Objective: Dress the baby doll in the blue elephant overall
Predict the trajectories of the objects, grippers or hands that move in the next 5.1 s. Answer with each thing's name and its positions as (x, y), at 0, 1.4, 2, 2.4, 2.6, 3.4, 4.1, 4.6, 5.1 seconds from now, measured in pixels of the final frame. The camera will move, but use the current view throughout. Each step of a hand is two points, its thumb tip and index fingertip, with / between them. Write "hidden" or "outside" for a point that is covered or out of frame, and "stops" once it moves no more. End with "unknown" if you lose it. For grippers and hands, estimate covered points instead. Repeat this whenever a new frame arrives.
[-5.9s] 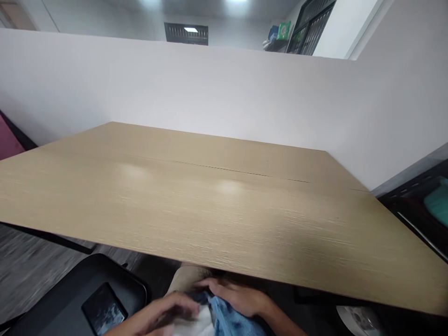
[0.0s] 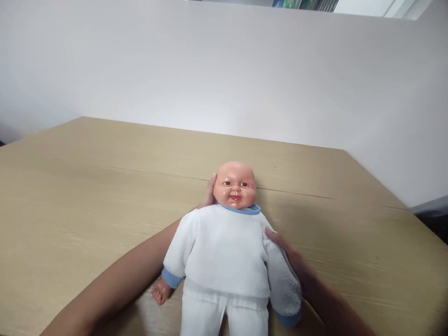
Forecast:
baby doll in white top: (226, 273) (224, 254) (227, 223) (228, 211) stops
left hand: (214, 172)/(241, 174) (229, 158)/(245, 173) (229, 146)/(244, 156) (231, 142)/(244, 153) (232, 144)/(243, 153) (229, 142)/(239, 154) stops
right hand: (259, 227)/(254, 241) (260, 224)/(253, 221) (262, 230)/(271, 216) stops

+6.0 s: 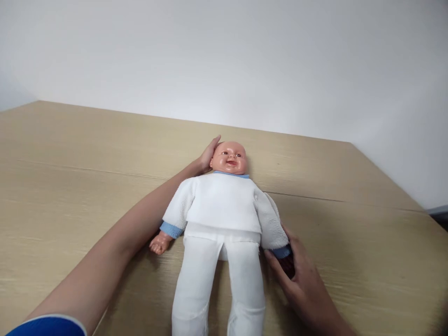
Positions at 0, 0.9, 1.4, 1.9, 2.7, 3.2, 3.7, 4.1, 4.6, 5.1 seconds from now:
left hand: (223, 133)/(236, 147) (176, 188)/(180, 181) (179, 190)/(179, 190) (176, 191)/(175, 190) outside (121, 333)/(125, 326) outside outside unknown
right hand: (267, 248)/(273, 223) (266, 247)/(273, 219) (266, 247)/(274, 219) (265, 246)/(273, 218) (285, 258)/(300, 228) unknown

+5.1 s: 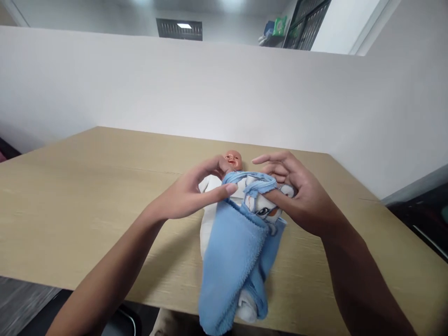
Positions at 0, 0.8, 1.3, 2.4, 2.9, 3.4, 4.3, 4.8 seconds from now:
blue elephant overall: (239, 245) (229, 203) (235, 195) (235, 202) (239, 204) (246, 202) (232, 279) (227, 263)
left hand: (239, 189)/(232, 185) (214, 154)/(221, 155) (222, 187)/(222, 180) (218, 184)/(219, 180) (216, 191)/(215, 193) (221, 204)/(223, 200) (214, 268)/(211, 249) (212, 252)/(214, 242)
right hand: (256, 186)/(255, 165) (256, 183)/(256, 185) (253, 158)/(250, 156) (249, 230)/(242, 217) (254, 233)/(242, 221) (262, 220)/(233, 198) (229, 271)/(221, 259) (227, 253)/(222, 248)

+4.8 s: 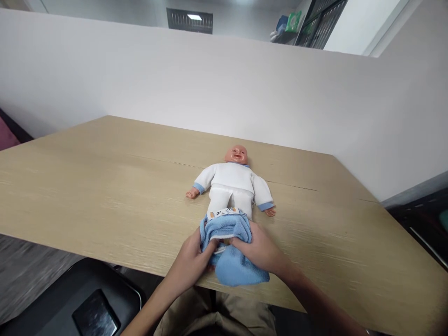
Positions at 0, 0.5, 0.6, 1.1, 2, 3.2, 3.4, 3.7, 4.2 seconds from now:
blue elephant overall: (231, 245) (231, 220) (231, 219) (220, 240) (224, 222) (233, 224) (234, 225) (238, 222) (240, 222)
left hand: (217, 234)/(218, 228) (222, 210)/(220, 214) (222, 209)/(220, 214) (211, 232)/(210, 226) (205, 212)/(205, 201) (244, 210)/(235, 203) (242, 214)/(238, 205) (237, 223)/(239, 214) (234, 224)/(234, 222)
right hand: (232, 236)/(227, 232) (233, 210)/(230, 206) (232, 209)/(230, 205) (218, 231)/(219, 224) (225, 225)/(225, 219) (251, 215)/(243, 204) (251, 224)/(240, 214) (259, 211)/(246, 205) unknown

